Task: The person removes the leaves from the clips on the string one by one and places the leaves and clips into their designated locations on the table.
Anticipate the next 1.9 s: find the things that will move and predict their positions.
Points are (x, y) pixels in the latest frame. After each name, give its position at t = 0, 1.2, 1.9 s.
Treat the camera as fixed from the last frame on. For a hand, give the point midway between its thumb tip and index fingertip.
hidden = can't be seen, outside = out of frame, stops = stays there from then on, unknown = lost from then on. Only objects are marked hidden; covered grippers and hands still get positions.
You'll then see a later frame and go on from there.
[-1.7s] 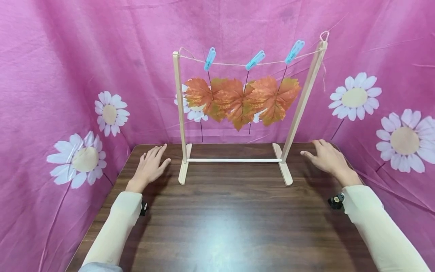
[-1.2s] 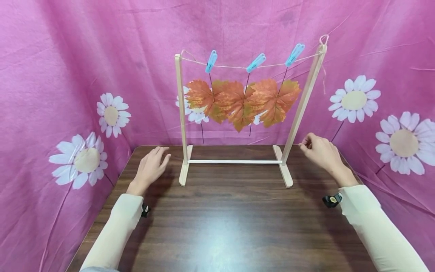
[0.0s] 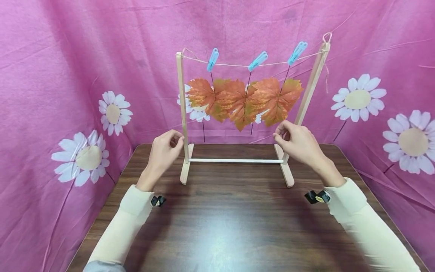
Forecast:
left hand: (185, 138) (205, 106) (210, 82)
right hand: (282, 136) (241, 103) (225, 61)

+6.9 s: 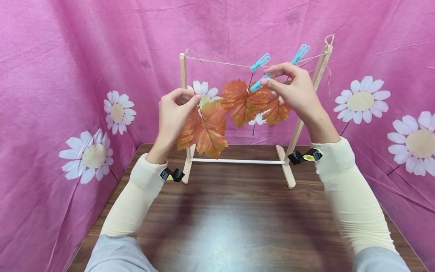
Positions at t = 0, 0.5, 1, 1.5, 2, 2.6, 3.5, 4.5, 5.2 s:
orange maple leaf: (205, 129) (214, 131) (224, 135) (230, 146) (233, 153) (231, 156) (234, 169) (233, 183) (232, 184)
light blue clothespin: (260, 83) (271, 96) (286, 107) (297, 116) (307, 125) (311, 134) (309, 143) (307, 150) (305, 157)
left hand: (202, 95) (203, 109) (204, 122) (207, 130) (207, 141) (205, 152) (209, 167) (212, 179) (212, 186)
right hand: (268, 76) (280, 90) (295, 103) (308, 111) (319, 121) (324, 132) (318, 144) (315, 151) (312, 159)

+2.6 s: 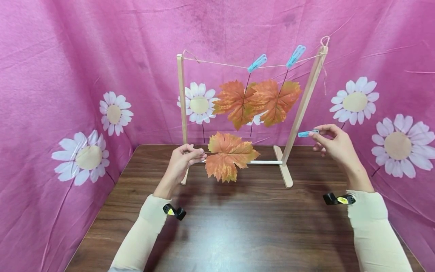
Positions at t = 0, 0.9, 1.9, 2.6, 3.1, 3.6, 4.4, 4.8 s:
orange maple leaf: (229, 156) (232, 169) (231, 184) stops
light blue clothespin: (307, 134) (305, 143) (303, 150) (302, 156) (300, 159) stops
left hand: (203, 152) (207, 168) (210, 180) (210, 186) (210, 187) (210, 186) (208, 161) (214, 148)
right hand: (320, 132) (315, 143) (311, 151) (309, 159) (308, 162) (309, 161) (316, 139) (311, 127)

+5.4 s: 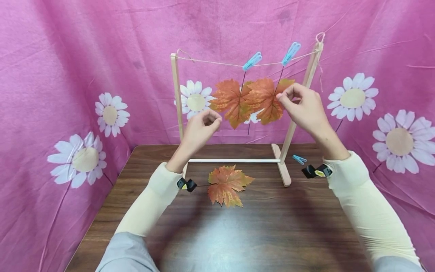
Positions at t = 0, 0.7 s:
left hand: (224, 119) (244, 87)
right hand: (286, 96) (268, 53)

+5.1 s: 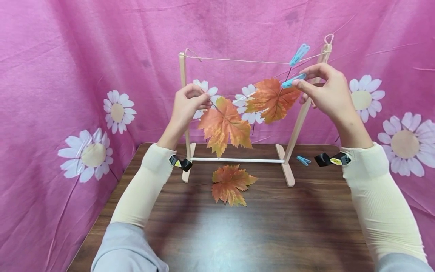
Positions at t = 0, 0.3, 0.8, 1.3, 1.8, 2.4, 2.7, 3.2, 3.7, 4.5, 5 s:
orange maple leaf: (225, 125) (231, 124) (237, 124) (237, 126) (235, 133) (234, 141) (233, 145) (233, 154) (233, 164) (234, 175) (233, 179)
light blue clothespin: (293, 81) (294, 88) (297, 98) (299, 109) (304, 116) (306, 124) (306, 129) (306, 135) (305, 146) (303, 158) (301, 164)
left hand: (211, 93) (210, 97) (208, 108) (207, 117) (205, 125) (203, 136) (201, 141) (202, 150) (205, 159) (208, 170) (209, 174)
right hand: (304, 76) (303, 81) (307, 95) (308, 106) (313, 114) (315, 125) (314, 130) (314, 137) (312, 149) (311, 161) (308, 167)

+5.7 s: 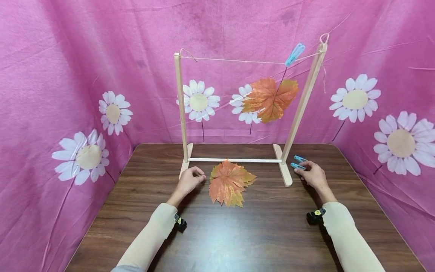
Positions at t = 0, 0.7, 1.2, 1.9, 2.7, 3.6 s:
left hand: (208, 178) (205, 172) (207, 160) (220, 144) (247, 117) (274, 88)
right hand: (305, 168) (306, 163) (302, 149) (292, 124) (291, 87) (298, 46)

